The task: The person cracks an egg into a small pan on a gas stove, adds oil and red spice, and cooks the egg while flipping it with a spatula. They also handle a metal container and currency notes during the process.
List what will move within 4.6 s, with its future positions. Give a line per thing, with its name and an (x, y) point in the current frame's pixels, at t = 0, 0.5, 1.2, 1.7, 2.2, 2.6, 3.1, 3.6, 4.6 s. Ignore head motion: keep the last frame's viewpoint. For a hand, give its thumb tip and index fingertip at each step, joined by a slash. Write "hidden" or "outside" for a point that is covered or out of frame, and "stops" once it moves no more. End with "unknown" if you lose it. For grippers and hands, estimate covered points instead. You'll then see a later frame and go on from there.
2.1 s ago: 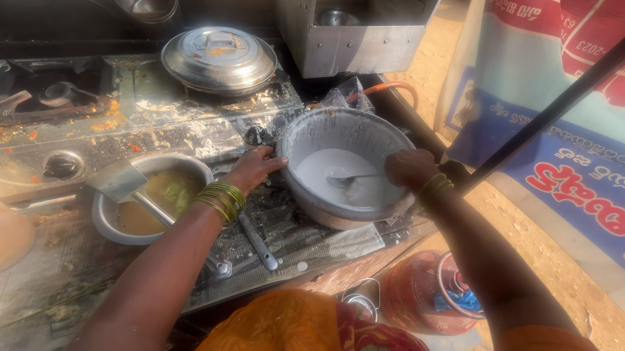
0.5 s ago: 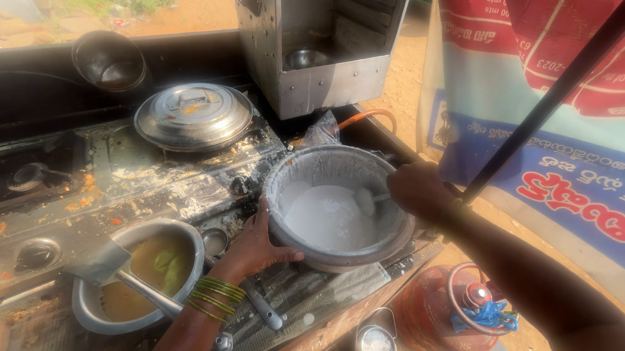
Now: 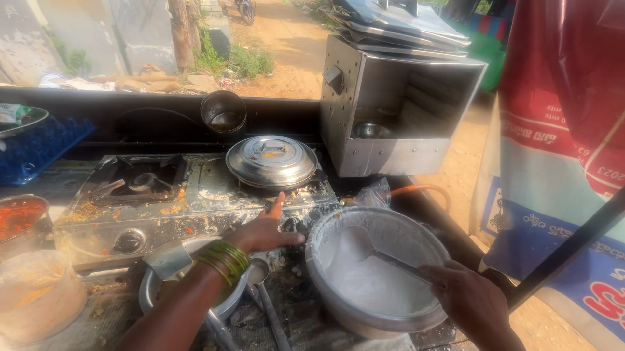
long steel batter ladle: (398, 263) (409, 313) (402, 295) stops
round steel lid: (271, 160) (277, 164) (202, 153) (152, 191) (140, 188) stops
flat steel spatula: (200, 302) (200, 302) (200, 302) (200, 302) (200, 302) (279, 185) (325, 156) (337, 168) (333, 170)
left hand: (300, 240)/(276, 195) (271, 153)/(273, 145) (203, 146)/(201, 134) (156, 180)/(153, 172) (206, 192)/(193, 182) (232, 225)/(228, 212) (249, 242)/(249, 236) (253, 244)/(249, 227) (242, 239)/(226, 222)
right hand: (434, 288)/(423, 271) (441, 322)/(437, 308) (308, 313)/(306, 299) (266, 331)/(264, 320) outside/(242, 296) (335, 227)/(327, 205) (358, 162)/(361, 172) (377, 183)/(372, 179) (362, 184)/(353, 171)

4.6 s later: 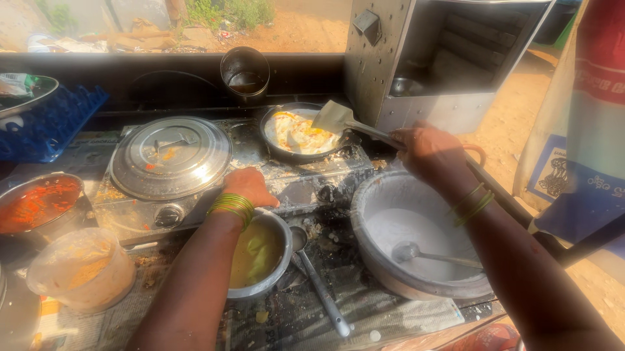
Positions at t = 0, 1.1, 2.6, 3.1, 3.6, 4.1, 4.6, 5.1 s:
flat steel spatula: (376, 135) (389, 123) (388, 129) (384, 135) (377, 169) (375, 134) (373, 124) (389, 133)
left hand: (276, 207)/(257, 190) (282, 212)/(261, 184) (306, 156)/(269, 121) (313, 172)/(275, 132) (316, 176)/(284, 135) (301, 178)/(277, 138) (286, 181)/(268, 137) (295, 174)/(268, 130)
right hand: (403, 148)/(393, 133) (420, 157)/(418, 138) (422, 134)/(416, 127) (422, 149)/(419, 137) (420, 196)/(415, 176) (407, 172)/(404, 151) (403, 167)/(401, 143) (417, 150)/(411, 144)

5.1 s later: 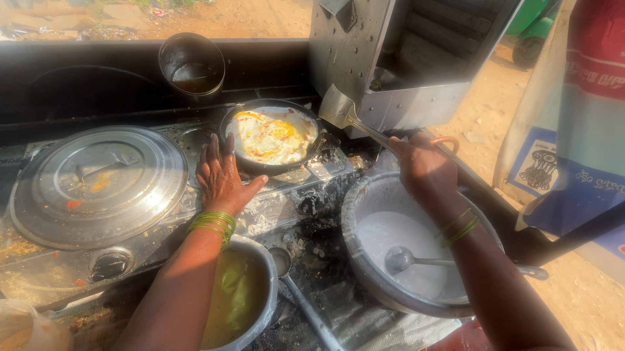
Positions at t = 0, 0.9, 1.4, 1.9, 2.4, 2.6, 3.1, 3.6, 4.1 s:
flat steel spatula: (371, 133) (356, 125) (329, 112) (330, 96) (361, 127) (366, 137) (376, 151) (375, 162) (385, 153)
left hand: (265, 181)/(228, 133) (275, 180)/(232, 132) (277, 177)/(232, 131) (278, 174)/(231, 132) (279, 175)/(236, 132) (278, 176)/(236, 133) (278, 178)/(235, 134) (271, 175)/(229, 133) (268, 175)/(227, 135)
right hand: (401, 149)/(393, 142) (384, 130)/(373, 127) (361, 125)/(346, 112) (362, 109)/(354, 97) (391, 126)/(390, 134) (402, 141)/(401, 147) (409, 172)/(407, 157) (410, 202)/(406, 184) (414, 209)/(417, 185)

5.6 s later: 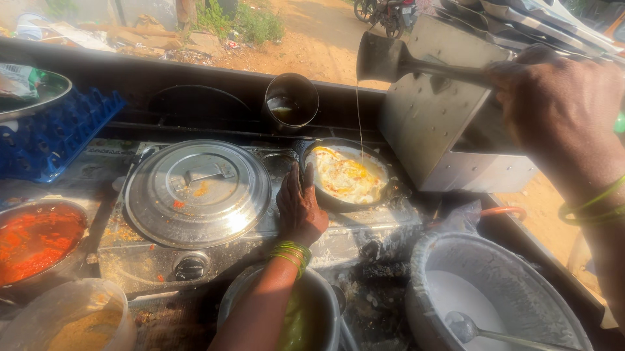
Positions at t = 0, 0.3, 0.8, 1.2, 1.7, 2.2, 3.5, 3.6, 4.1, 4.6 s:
flat steel spatula: (444, 70) (433, 175) (450, 178) (433, 178) (446, 192) (434, 204) (404, 283) (352, 316) outside outside
left hand: (317, 205)/(307, 163) (312, 206)/(306, 163) (307, 206)/(304, 165) (302, 192)/(306, 158) (308, 203)/(305, 163) (306, 202)/(305, 167) (281, 191)/(290, 166) (270, 188)/(280, 169) (290, 264)/(298, 232) (316, 279)/(294, 251)
right hand: (520, 87)/(490, 72) (475, 194)/(462, 182) (483, 190)/(473, 191) (461, 173)/(464, 180) (471, 194)/(461, 189) (471, 218)/(461, 213) (452, 343)/(447, 311) outside/(406, 330) (378, 263)/(370, 249) (400, 185)/(388, 185)

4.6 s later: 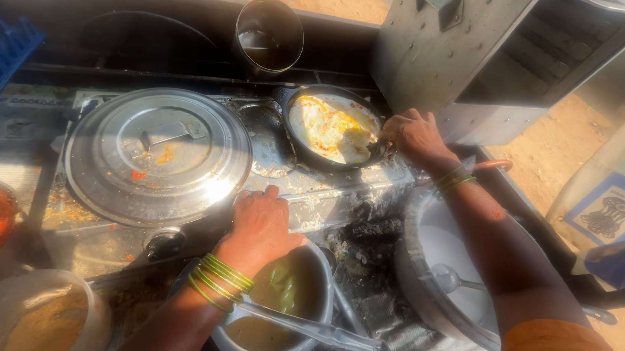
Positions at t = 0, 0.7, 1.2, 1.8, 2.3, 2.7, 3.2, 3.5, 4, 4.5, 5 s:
flat steel spatula: (293, 322) (293, 322) (293, 322) (293, 322) (293, 322) (290, 322) (464, 143) (437, 149) (426, 172) (418, 175) (402, 181)
left hand: (303, 240)/(279, 212) (311, 243)/(290, 221) (306, 245)/(285, 222) (250, 224)/(247, 225) (279, 274)/(252, 254) (294, 228)/(277, 232) (294, 220)/(272, 189) (289, 235)/(267, 185) (288, 229)/(271, 185) (304, 231)/(280, 210) (307, 228)/(284, 210)
right hand: (390, 137)/(376, 137) (370, 131)/(341, 123) (377, 143)/(357, 136) (281, 267)/(285, 269) (305, 273)/(294, 250) (336, 325)/(321, 288) (492, 129)/(495, 148) (470, 136)/(467, 140) (455, 181)/(445, 177) (430, 184)/(422, 175) (410, 193)/(403, 184)

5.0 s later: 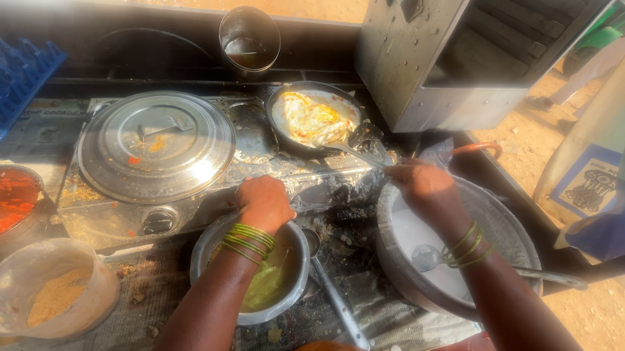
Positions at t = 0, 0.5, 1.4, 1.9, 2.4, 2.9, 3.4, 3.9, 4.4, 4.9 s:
flat steel spatula: (369, 160) (364, 159) (358, 138) (369, 135) (372, 142) (362, 100) (444, 165) (436, 168) (428, 127) (397, 122)
egg dosa: (314, 118) (314, 118) (317, 116) (329, 99) (322, 111) stops
left hand: (295, 214)/(274, 198) (298, 216)/(279, 201) (295, 215)/(279, 200) (294, 208)/(281, 199) (284, 204)/(276, 194) (285, 144)/(263, 117) (278, 145)/(264, 127) (269, 113)/(263, 113) (289, 76)/(292, 78) (266, 142)/(259, 132)
right hand: (389, 177)/(383, 169) (387, 173)/(385, 167) (368, 153)/(364, 142) (385, 150)/(381, 143) (399, 150)/(373, 136) (392, 136)/(380, 121) (475, 230)/(467, 212) (460, 238)/(457, 217) (463, 147)/(447, 140) (423, 155)/(415, 137)

